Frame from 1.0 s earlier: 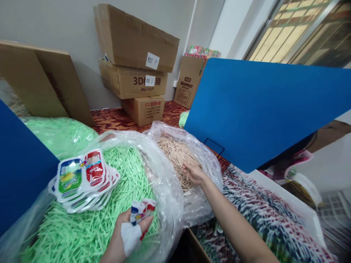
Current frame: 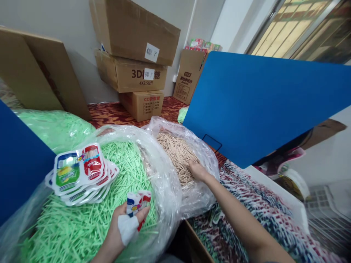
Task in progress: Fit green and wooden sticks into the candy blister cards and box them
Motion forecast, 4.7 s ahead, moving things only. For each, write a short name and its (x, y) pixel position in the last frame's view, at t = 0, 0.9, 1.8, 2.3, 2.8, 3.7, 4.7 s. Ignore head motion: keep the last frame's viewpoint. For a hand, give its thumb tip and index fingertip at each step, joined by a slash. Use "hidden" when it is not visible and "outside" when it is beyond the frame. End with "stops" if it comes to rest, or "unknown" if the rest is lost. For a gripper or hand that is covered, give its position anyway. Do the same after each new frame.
green and red candy blister card: (139, 203) (139, 202) (142, 194) (143, 190) (138, 193) (132, 211) (137, 212)
small bunch of wooden sticks: (190, 168) (188, 162) (161, 169) (149, 182) hidden hidden hidden
left hand: (149, 207)/(144, 210) (149, 204)/(146, 205) (149, 195)/(149, 196) (150, 193)/(149, 188) (141, 193)/(137, 189) (131, 219)/(117, 231) (135, 226)/(120, 237)
right hand: (189, 167)/(188, 165) (185, 159)/(187, 162) (157, 169)/(152, 171) (156, 174)/(154, 157) (148, 179)/(143, 168) (131, 191)/(126, 186) (126, 169)/(136, 163)

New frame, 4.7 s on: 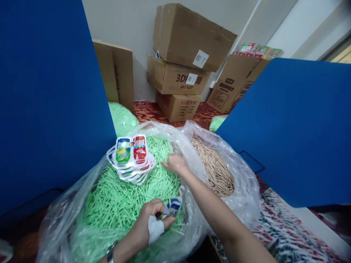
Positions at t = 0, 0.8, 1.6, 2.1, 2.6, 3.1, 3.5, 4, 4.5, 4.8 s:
green and red candy blister card: (173, 205) (171, 201) (170, 200) (169, 199) (169, 196) (175, 210) (172, 207) (174, 205) (158, 196) (160, 195)
small bunch of green sticks: hidden (175, 160) (173, 168) (169, 168) (183, 157) (169, 174) (166, 176) (170, 174) (169, 164) (176, 160)
left hand: (171, 217)/(159, 221) (169, 213)/(157, 216) (168, 211)/(155, 216) (167, 212)/(154, 216) (168, 209)/(155, 215) (171, 222)/(157, 226) (169, 220)/(156, 225) (172, 226)/(160, 229) (160, 207)/(153, 216) (160, 205)/(149, 215)
right hand: (162, 162)/(169, 159) (172, 155)/(171, 159) (170, 166)/(171, 168) (164, 170)/(171, 169) (181, 155)/(179, 160) (167, 177)/(168, 175) (170, 178)/(168, 179) (171, 182)/(170, 183) (169, 166)/(168, 170) (175, 161)/(174, 165)

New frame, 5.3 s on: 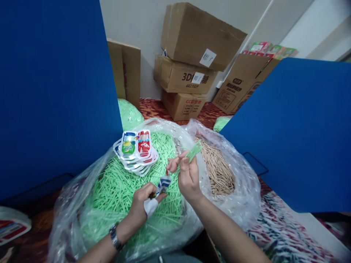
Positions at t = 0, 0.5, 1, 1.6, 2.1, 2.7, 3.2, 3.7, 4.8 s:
green and red candy blister card: (163, 184) (163, 184) (161, 186) (161, 186) (153, 187) (160, 181) (160, 187) (158, 181) (135, 149)
small bunch of green sticks: (192, 153) (177, 165) (173, 167) hidden hidden hidden hidden hidden hidden
left hand: (163, 193)/(155, 200) (162, 192)/(155, 199) (161, 190)/(158, 197) (163, 191)/(159, 196) (159, 191)/(154, 198) (162, 187)/(160, 179) (161, 184)/(161, 182) (159, 185)/(157, 178) (124, 160)/(118, 156)
right hand: (185, 158)/(180, 160) (171, 169)/(166, 170) (170, 171)/(163, 166) (165, 178)/(162, 162) (159, 195)/(151, 172) (168, 174)/(168, 174) (167, 172)/(169, 172) (166, 176)/(165, 173) (140, 142)/(146, 131)

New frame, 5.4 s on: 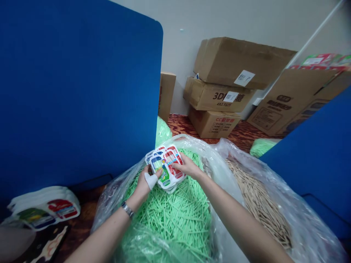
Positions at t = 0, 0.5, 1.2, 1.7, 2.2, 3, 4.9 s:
thick stack of candy blister cards: (167, 169) (175, 180) (193, 188) (268, 224) (256, 234) (205, 218) outside
left hand: (164, 169)/(159, 164) (166, 188)/(157, 170) (184, 202)/(183, 179) (243, 241)/(235, 193) (230, 240)/(226, 203) (184, 225)/(188, 194) unknown
right hand: (173, 165)/(173, 155) (182, 185)/(188, 166) (191, 201)/(195, 168) (255, 239)/(277, 216) (245, 244)/(263, 219) (199, 237)/(222, 201) outside

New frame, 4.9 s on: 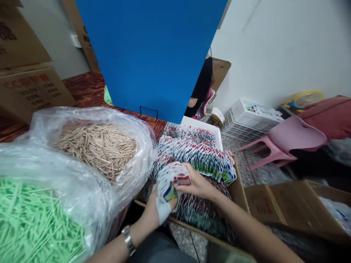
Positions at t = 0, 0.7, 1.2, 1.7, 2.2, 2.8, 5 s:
thick stack of candy blister cards: (173, 180) (172, 169) (166, 166) (165, 164) (167, 164) (164, 164) (164, 164)
right hand: (177, 190)/(177, 167) (179, 175)/(181, 161) (177, 173)/(177, 163) (177, 174)/(179, 163) (178, 175)/(180, 162) (207, 166)/(213, 157) outside

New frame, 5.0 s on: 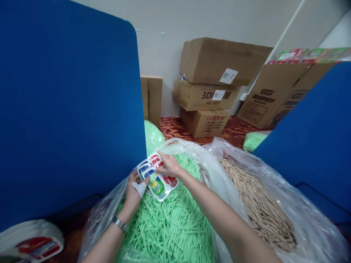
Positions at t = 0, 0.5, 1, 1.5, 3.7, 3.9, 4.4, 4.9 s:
thin stack of candy blister cards: (157, 176) (173, 199) (185, 218) (187, 225) outside outside outside outside
right hand: (156, 170)/(158, 151) (178, 201)/(182, 175) (189, 234)/(189, 207) (189, 241)/(190, 208) outside outside outside outside

